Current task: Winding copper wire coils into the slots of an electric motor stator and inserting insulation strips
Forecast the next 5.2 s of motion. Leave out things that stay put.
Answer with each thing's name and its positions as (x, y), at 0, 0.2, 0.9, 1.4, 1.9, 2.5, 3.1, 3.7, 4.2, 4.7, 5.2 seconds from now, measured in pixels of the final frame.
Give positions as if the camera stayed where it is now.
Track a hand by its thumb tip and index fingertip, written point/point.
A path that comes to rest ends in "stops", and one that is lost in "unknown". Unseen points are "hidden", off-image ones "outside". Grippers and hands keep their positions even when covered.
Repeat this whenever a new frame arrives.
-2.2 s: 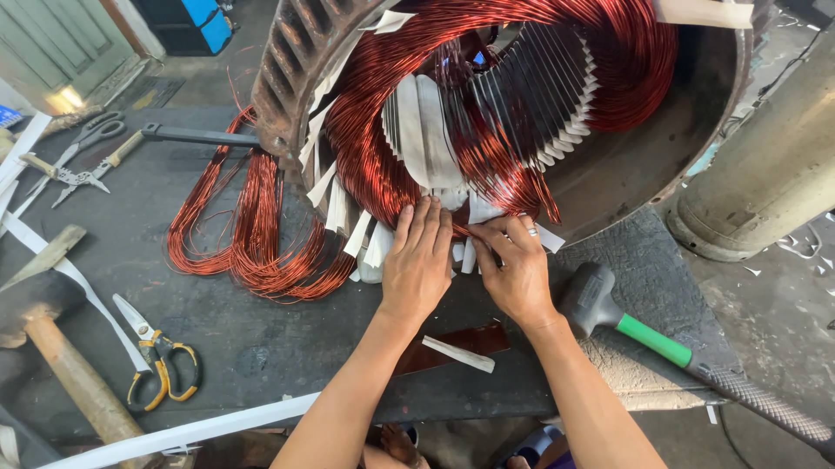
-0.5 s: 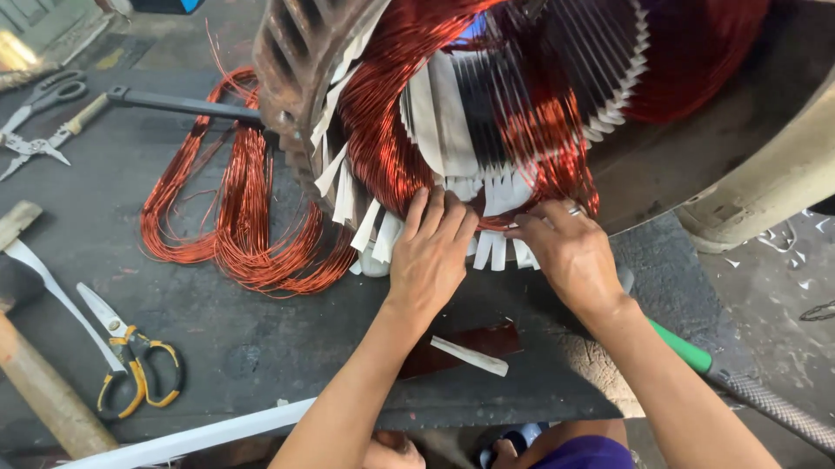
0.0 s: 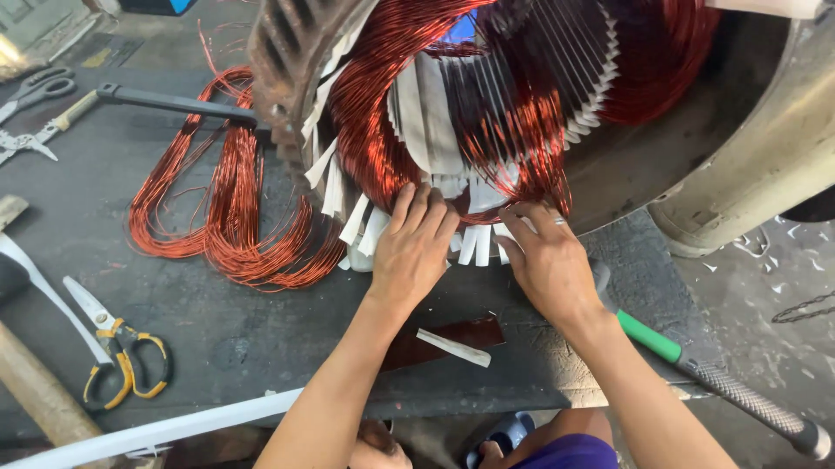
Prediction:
loose copper wire coil: (528, 156) (523, 155) (485, 171) (478, 176) (529, 141) (535, 139) (542, 162) (535, 164) (517, 176) (516, 166) (523, 170)
left hand: (444, 225)/(445, 215) (441, 226)/(442, 215) (438, 224)/(444, 213) (433, 225)/(444, 215) (432, 228)/(444, 216) (435, 226)/(444, 213) (435, 224)/(442, 209) (444, 233)/(441, 202) (446, 227)/(443, 198) stops
right hand: (495, 235)/(499, 221) (477, 236)/(474, 214) (472, 159)/(469, 130) (470, 146)/(466, 105) (473, 163)/(510, 99) (497, 136)/(512, 121) (450, 203)/(447, 196) (448, 216)/(447, 214) (447, 213)/(443, 198) (448, 217)/(441, 205) (454, 213)/(454, 205)

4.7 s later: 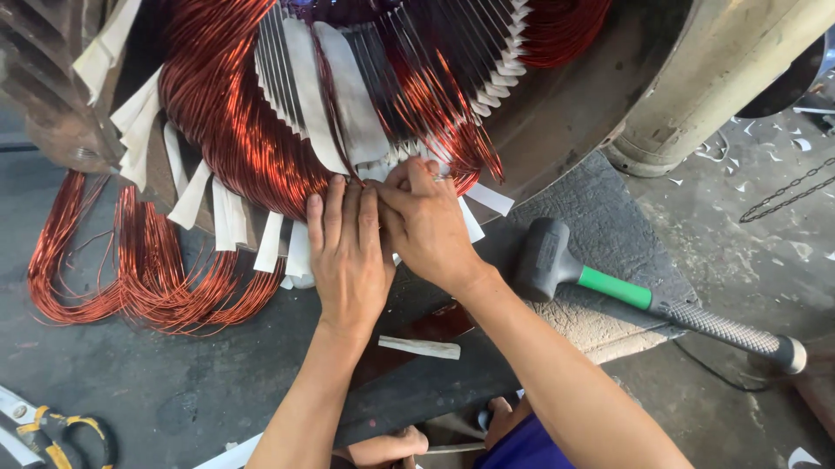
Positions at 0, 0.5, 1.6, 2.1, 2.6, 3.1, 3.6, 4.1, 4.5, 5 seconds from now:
loose copper wire coil: (444, 130) (451, 135) (472, 137) (453, 135) (446, 130) (439, 149) (433, 145) (433, 134) (448, 126) (460, 119)
left hand: (378, 216)/(370, 185) (377, 215)/(373, 185) (376, 214)/(374, 198) (377, 219)/(377, 206) (382, 211)/(379, 206) (385, 216)/(379, 195) stops
right hand: (382, 204)/(372, 192) (384, 201)/(383, 191) (417, 206)/(406, 196) (412, 207)/(402, 199) (408, 203)/(401, 200) (412, 209)/(400, 200) (416, 210)/(412, 194) (420, 205)/(419, 195) (421, 211)/(420, 191) (430, 204)/(423, 196)

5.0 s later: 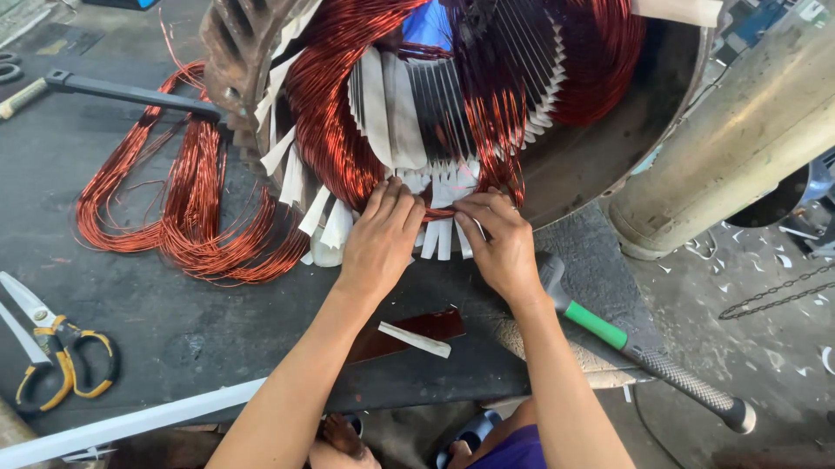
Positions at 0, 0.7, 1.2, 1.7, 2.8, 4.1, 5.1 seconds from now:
loose copper wire coil: (496, 150) (478, 158) (474, 154) (482, 153) (478, 153) (495, 163) (476, 153)
right hand: (456, 214)/(452, 205) (456, 214)/(452, 203) (455, 214)/(450, 202) (457, 214)/(451, 204) (456, 214)/(451, 203) (455, 216)/(452, 205) (406, 184)/(407, 176)

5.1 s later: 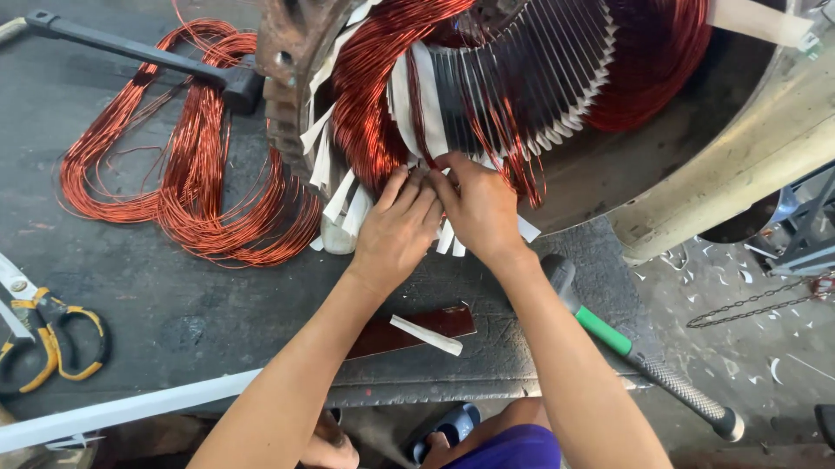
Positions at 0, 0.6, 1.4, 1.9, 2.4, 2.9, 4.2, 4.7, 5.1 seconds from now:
loose copper wire coil: (509, 150) (511, 154) (518, 162) (516, 163) (510, 170) (515, 173) (508, 170) (511, 168) (519, 168)
right hand: (433, 174)/(433, 167) (433, 183)/(430, 170) (446, 208)/(443, 208) (458, 214)/(456, 204) (460, 214)/(459, 206) stops

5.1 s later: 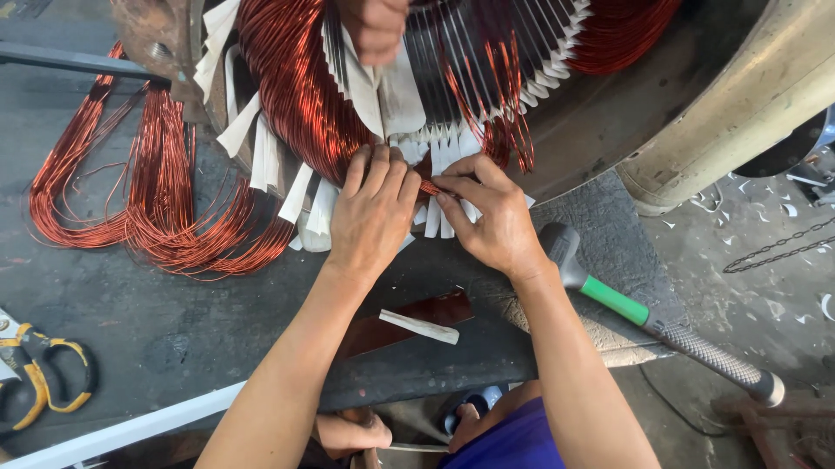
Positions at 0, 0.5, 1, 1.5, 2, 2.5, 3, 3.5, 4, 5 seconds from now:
loose copper wire coil: (496, 130) (495, 133) (491, 138) (485, 145) (433, 165) (476, 132) (488, 142) (493, 147) stops
left hand: (416, 189)/(405, 178) (417, 190)/(406, 176) (417, 190)/(405, 175) (416, 186)/(406, 177) (416, 185)/(407, 175) (407, 181)/(402, 171) (412, 187)/(398, 173) (423, 196)/(398, 177) (410, 189)/(399, 184) (401, 185)/(406, 159)
right hand: (440, 193)/(433, 183) (441, 193)/(434, 181) (439, 193)/(432, 183) (440, 193)/(433, 183) (424, 160)/(417, 148) (402, 157)/(404, 154) (400, 159)/(399, 151) (411, 181)/(400, 170) (410, 171)/(400, 159) (414, 183)/(414, 186)

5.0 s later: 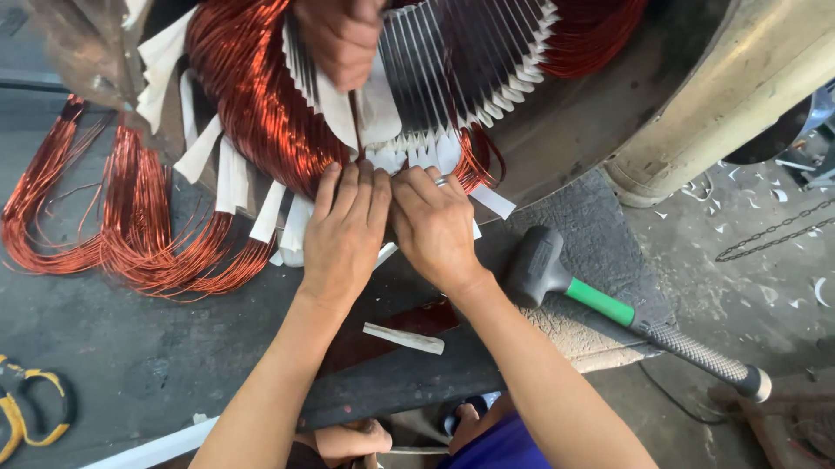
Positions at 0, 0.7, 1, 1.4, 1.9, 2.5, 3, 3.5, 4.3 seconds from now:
left hand: (378, 197)/(382, 171) (386, 199)/(382, 187) (385, 196)/(384, 185) (387, 194)/(385, 189) (386, 193)/(385, 177) (385, 194)/(383, 177) stops

